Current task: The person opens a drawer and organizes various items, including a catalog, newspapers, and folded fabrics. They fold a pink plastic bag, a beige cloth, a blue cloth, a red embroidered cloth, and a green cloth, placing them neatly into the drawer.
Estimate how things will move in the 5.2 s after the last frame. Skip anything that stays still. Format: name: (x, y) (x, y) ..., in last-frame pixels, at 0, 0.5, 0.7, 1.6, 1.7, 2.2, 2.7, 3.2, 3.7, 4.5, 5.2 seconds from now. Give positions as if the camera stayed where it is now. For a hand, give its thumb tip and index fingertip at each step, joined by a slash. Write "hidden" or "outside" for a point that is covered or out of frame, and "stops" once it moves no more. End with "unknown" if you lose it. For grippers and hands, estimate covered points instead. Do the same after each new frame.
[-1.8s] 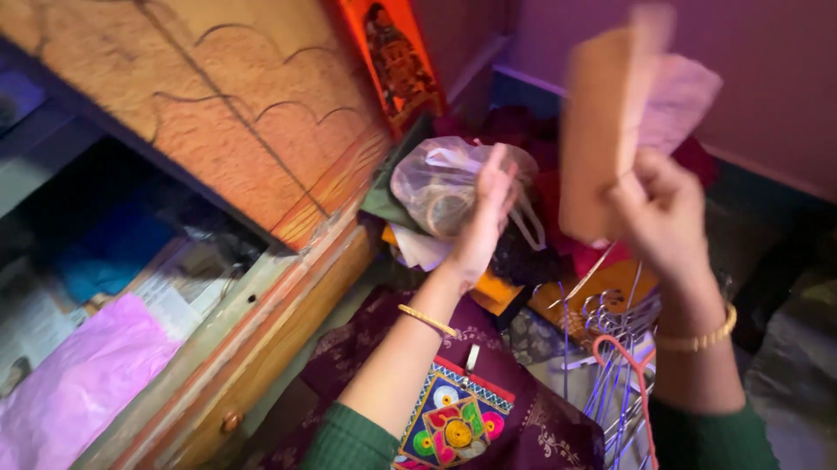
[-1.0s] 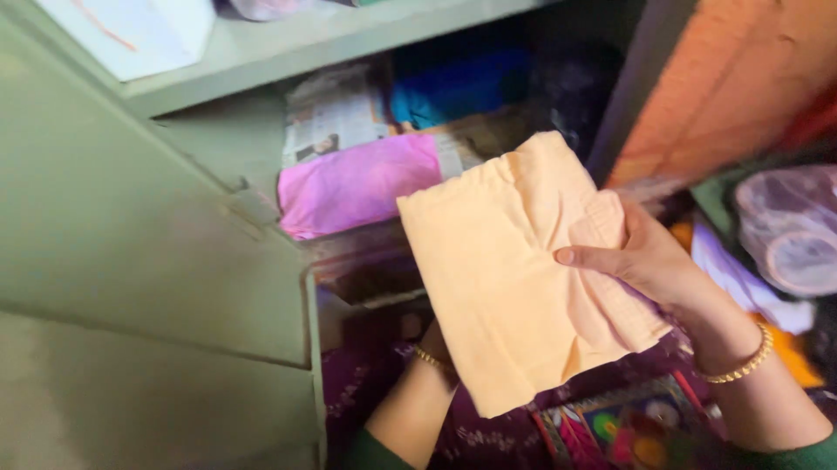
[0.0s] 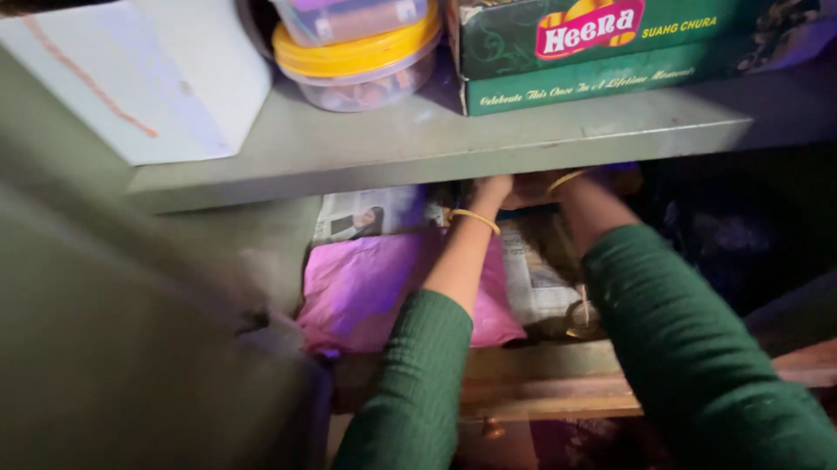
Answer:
beige folded cloth: (530, 191) (529, 192) (529, 199) (536, 153) stops
left hand: (496, 168)/(492, 140) (492, 163)/(490, 149) (495, 161)/(492, 150) outside outside outside outside outside outside outside/(656, 462) outside/(638, 461)
right hand: (520, 155)/(542, 140) (546, 160)/(559, 152) (551, 158)/(560, 151) outside outside outside outside unknown

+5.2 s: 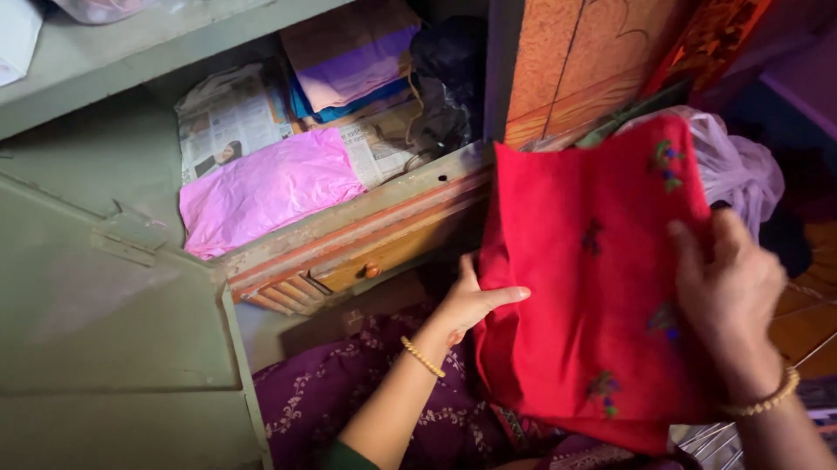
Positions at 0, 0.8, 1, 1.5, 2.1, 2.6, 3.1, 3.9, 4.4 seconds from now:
red embroidered cloth: (595, 281) (592, 302) (597, 304) (532, 248) (284, 159) (320, 94) (349, 101) (347, 97) (338, 92)
left hand: (522, 292)/(484, 252) (490, 274)/(478, 263) (477, 253)/(480, 255) (387, 247)/(403, 195) (191, 183)/(153, 150) (210, 59)/(209, 62) (320, 72)/(299, 64) (334, 98)/(290, 55) (327, 123)/(309, 80)
right hand: (671, 237)/(705, 260) (677, 290)/(681, 296) (683, 304)/(656, 309) (634, 273)/(609, 252) (353, 97)/(329, 77) outside (324, 18)/(327, 15) (349, 26)/(354, 23) (337, 17)/(345, 14)

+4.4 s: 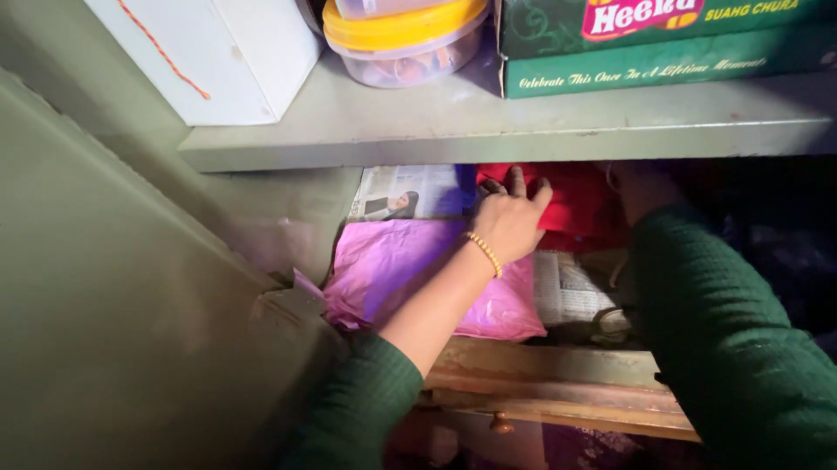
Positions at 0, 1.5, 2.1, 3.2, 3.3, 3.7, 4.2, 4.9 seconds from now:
red embroidered cloth: (562, 202) (570, 202) (575, 198) (604, 216) stops
left hand: (536, 232)/(540, 181) (567, 213)/(544, 151) (585, 194)/(598, 152) outside outside outside outside outside
right hand: (596, 119)/(603, 116) (586, 135)/(600, 129) (606, 252)/(646, 174) outside outside outside outside outside

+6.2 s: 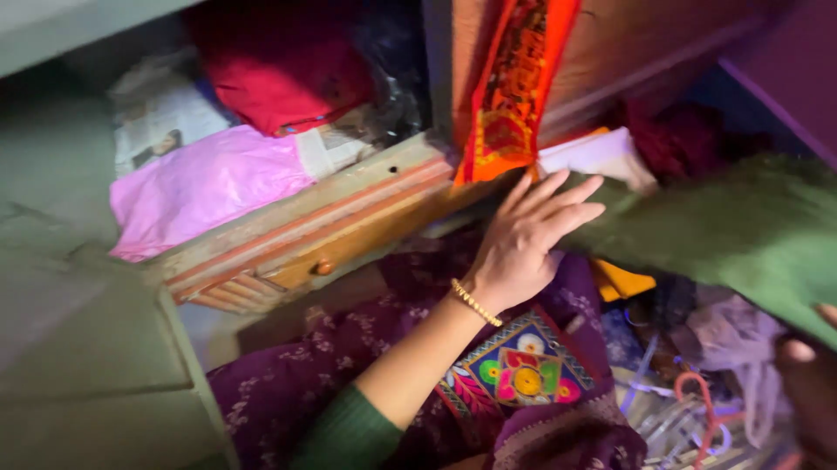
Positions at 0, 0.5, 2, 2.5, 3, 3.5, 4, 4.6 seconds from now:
green folded cloth: (726, 235) (559, 303) (574, 309) (545, 276) (235, 228) (184, 82) (299, 49) (308, 69)
left hand: (552, 238)/(602, 205) (509, 348)/(508, 304) (540, 364)/(527, 265) (472, 326)/(487, 295) (38, 225)/(109, 187) (159, 114)/(86, 96) (242, 27)/(241, 20) (297, 53)/(273, 28)
right hand: (757, 348)/(775, 323) (662, 311)/(690, 276) (644, 297)/(691, 270) (644, 246)/(620, 208) (325, 62)/(337, 52) outside outside (284, 9)/outside

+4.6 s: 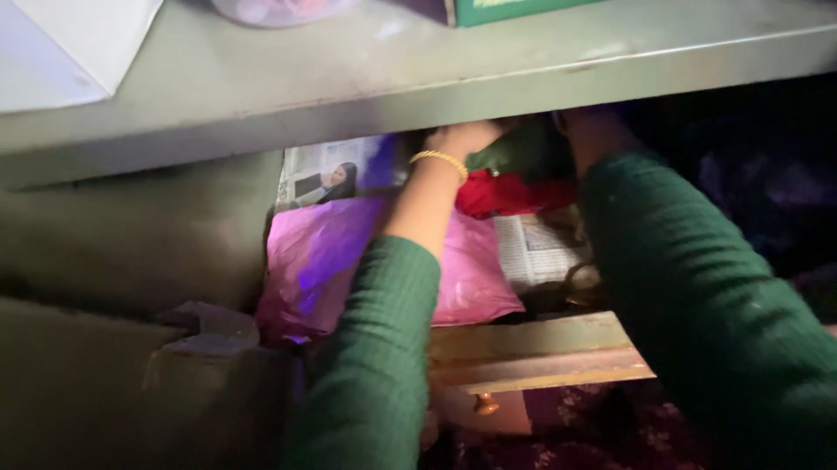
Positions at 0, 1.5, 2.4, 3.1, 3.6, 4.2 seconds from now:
green folded cloth: (526, 150) (553, 180) (553, 180) (553, 180) (553, 180) hidden
yellow-orange folded cloth: outside outside outside outside outside (506, 174)
left hand: (514, 124)/(491, 84) outside outside outside outside (420, 149)/(427, 96)
right hand: (520, 69)/(532, 51) outside outside outside outside (580, 78)/(575, 42)

